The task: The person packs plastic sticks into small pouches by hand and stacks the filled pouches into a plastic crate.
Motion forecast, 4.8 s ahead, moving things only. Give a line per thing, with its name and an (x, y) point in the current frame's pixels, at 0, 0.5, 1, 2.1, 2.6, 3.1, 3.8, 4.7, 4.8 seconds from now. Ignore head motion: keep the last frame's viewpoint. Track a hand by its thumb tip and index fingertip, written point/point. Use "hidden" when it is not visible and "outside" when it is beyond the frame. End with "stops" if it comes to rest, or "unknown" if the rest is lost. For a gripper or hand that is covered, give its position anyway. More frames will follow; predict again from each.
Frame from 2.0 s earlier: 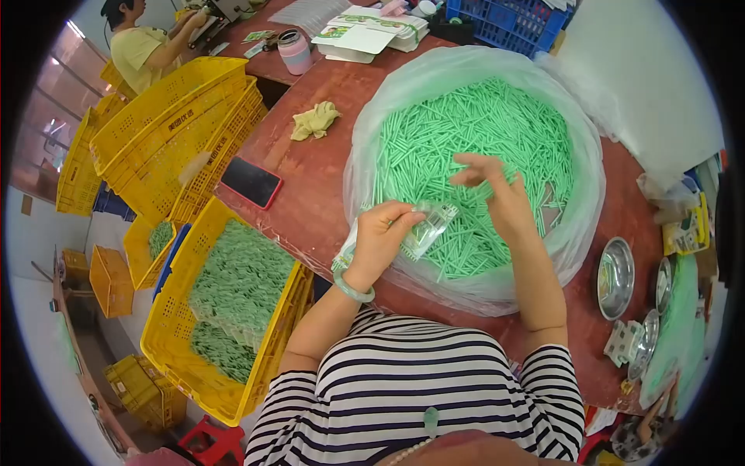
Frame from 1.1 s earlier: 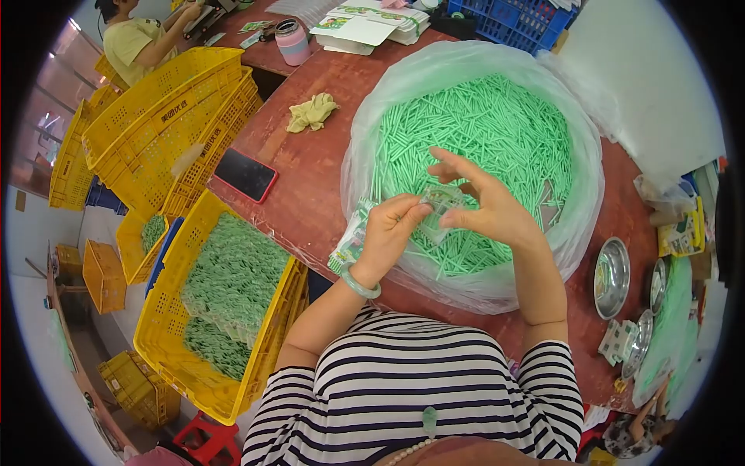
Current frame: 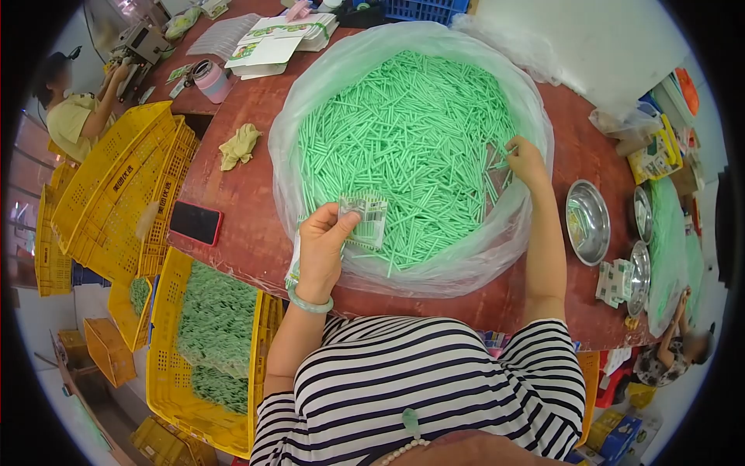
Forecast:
clear pouch with green print: (364, 221) (382, 220) (379, 219) (360, 215) (336, 217) (187, 345) hidden hidden hidden
single green plastic stick: (503, 157) (430, 166) (401, 182) hidden hidden hidden hidden hidden hidden
left hand: (356, 214)/(357, 208) (370, 219)/(373, 212) (362, 216)/(366, 211) (341, 202)/(358, 199) (350, 222)/(348, 200) (186, 343)/(182, 340) (237, 283)/(231, 280) (298, 250)/(293, 244) (295, 249)/(289, 244)
right hand: (510, 157)/(509, 149) (452, 160)/(448, 153) (424, 173)/(416, 162) (373, 194)/(363, 178) (357, 203)/(347, 196) (376, 172)/(367, 169) (441, 148)/(435, 141) (498, 134)/(515, 138) (495, 138)/(510, 141)

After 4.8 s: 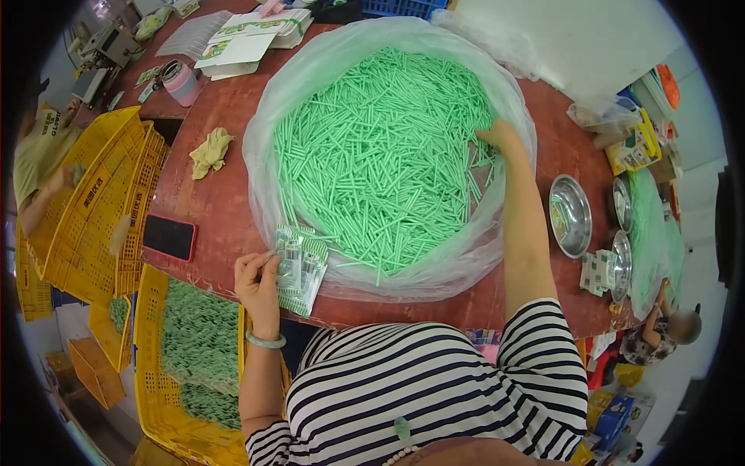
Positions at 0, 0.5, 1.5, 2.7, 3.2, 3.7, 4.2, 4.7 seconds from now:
clear pouch with green print: (299, 269) (249, 255) (241, 254) (346, 225) (354, 229) (365, 216) (365, 196) (265, 283)
bunch of green plastic sticks: hidden hidden (486, 141) (389, 146) (390, 167) (374, 181) (364, 188) hidden
left hand: (277, 261)/(270, 255) (241, 266)/(240, 269) (235, 263)/(235, 271) (333, 208)/(334, 213) (337, 221)/(334, 221) (349, 214)/(347, 210) (347, 191)/(354, 182) (268, 308)/(258, 289)
right hand: (476, 134)/(490, 137) (480, 130)/(486, 139) (482, 133)/(481, 134) (385, 144)/(369, 145) (396, 122)/(361, 138) (357, 163)/(328, 176) (372, 197)/(359, 138) (285, 276)/(258, 258)

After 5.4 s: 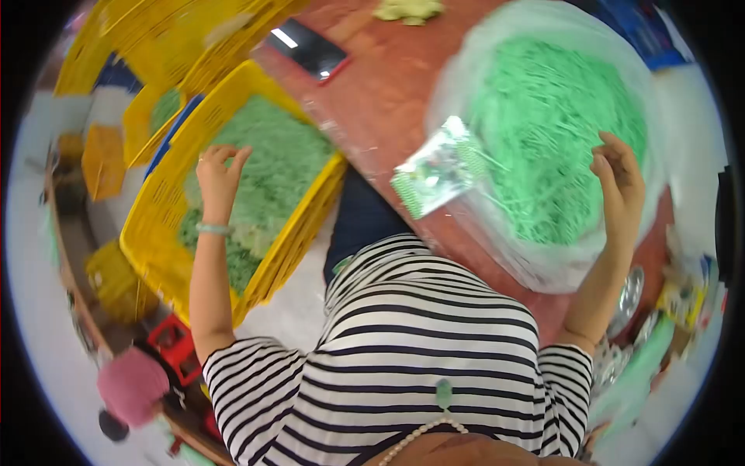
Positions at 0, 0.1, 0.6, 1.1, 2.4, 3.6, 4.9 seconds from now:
bunch of green plastic sticks: hidden hidden hidden hidden hidden (631, 150) (564, 158)
left hand: (240, 152)/(237, 156) (319, 145)/(318, 155) (628, 399)/(647, 297) (640, 373)/(659, 285) (624, 360)/(639, 287) (634, 149)/(629, 106) (474, 142)/(469, 113)
right hand: (598, 159)/(602, 135) (620, 170)/(624, 148) (658, 230)/(664, 218) (628, 193)/(630, 186) (617, 172)/(615, 174) (627, 136)/(618, 138) (543, 148)/(526, 151)

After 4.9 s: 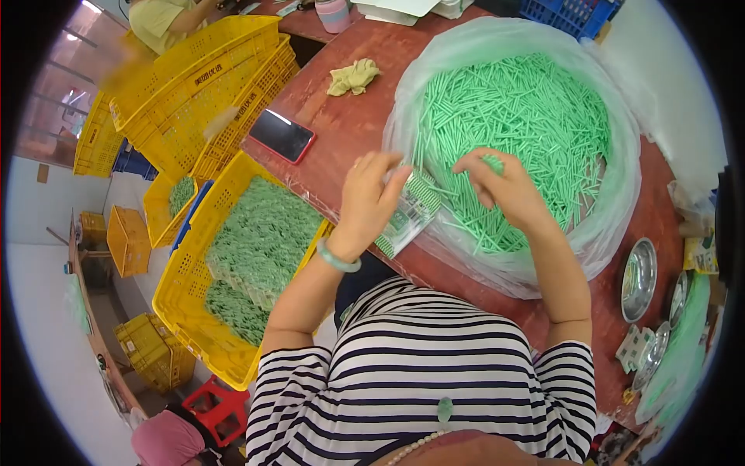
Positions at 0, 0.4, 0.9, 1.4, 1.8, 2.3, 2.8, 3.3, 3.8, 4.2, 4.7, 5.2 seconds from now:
clear pouch with green print: (406, 214) (405, 209) (393, 193) (435, 191) (454, 155) (320, 217) (237, 278) hidden hidden hidden hidden hidden
bunch of green plastic sticks: (492, 165) (533, 150) (531, 123) (452, 148) (455, 150) hidden hidden hidden hidden hidden hidden hidden
filled pouch of green sticks: hidden hidden hidden hidden hidden hidden hidden hidden hidden (260, 293) (248, 288) (222, 274)
left hand: (410, 181)/(401, 158) (397, 197)/(389, 187) (381, 183)/(381, 181) (425, 182)/(423, 181) (437, 161)/(436, 154) (333, 217)/(328, 200) (239, 285)/(237, 279) (220, 262)/(215, 265) (224, 257)/(221, 259) (239, 286)/(244, 289) (257, 301)/(249, 287) (224, 277)/(222, 281)
right hand: (467, 164)/(457, 173) (528, 142)/(513, 133) (530, 109)/(515, 107) (445, 112)/(407, 130) (444, 166)/(442, 100) (405, 205)/(380, 197) (460, 154)/(447, 143) (476, 152)/(463, 137) (458, 138)/(447, 126) (477, 119)/(467, 107) (485, 132)/(475, 120) (480, 138)/(470, 125)

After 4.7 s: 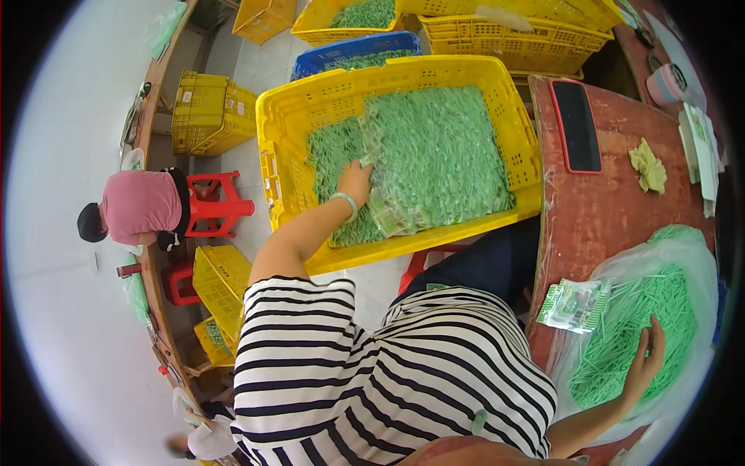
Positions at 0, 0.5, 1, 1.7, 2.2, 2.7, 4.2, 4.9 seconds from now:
filled pouch of green sticks: (365, 162) (353, 125) (360, 112) (368, 118) (366, 120) (368, 116) hidden hidden
left hand: (363, 182)/(368, 164) (353, 131)/(346, 130) (360, 117)/(353, 112) (362, 126)/(363, 117) (361, 128)/(362, 123) (358, 117)/(359, 115) (382, 176)/(377, 182) (364, 139)/(369, 148)

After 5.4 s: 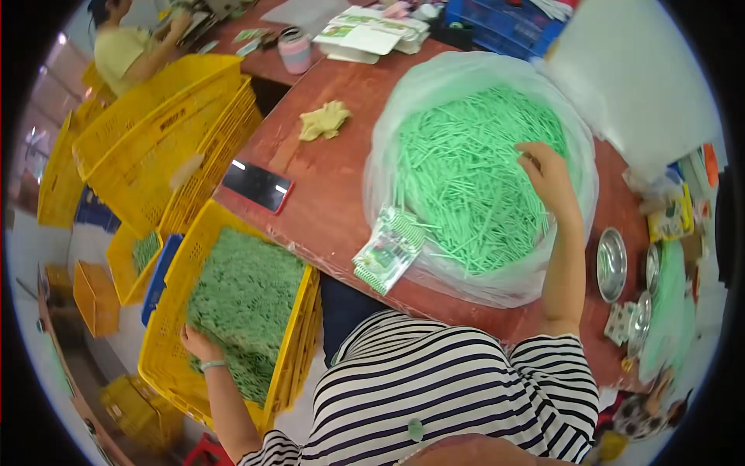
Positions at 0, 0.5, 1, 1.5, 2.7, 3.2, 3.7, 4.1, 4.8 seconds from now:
clear pouch with green print: (389, 249) (389, 249) (389, 249) (389, 249) (389, 249) (390, 248) (362, 239) (473, 234) (462, 230)
bunch of green plastic sticks: hidden hidden (517, 126) (521, 140) (516, 145) (523, 144) (528, 151) (539, 167) (500, 189)
left hand: (188, 327)/(187, 323) (242, 272)/(233, 260) (298, 252)/(294, 241) (302, 255)/(302, 246) (376, 250)/(364, 240) (366, 245)/(361, 241) (364, 232)/(369, 218) (472, 225)/(474, 217) (452, 223)/(448, 222)
right hand: (523, 162)/(521, 149) (559, 162)/(557, 155) (519, 130)/(516, 124) (521, 151)/(519, 143) (516, 152)/(517, 145) (516, 146)/(524, 143) (531, 138)/(529, 142) (536, 162)/(528, 157) (513, 153)/(477, 167)

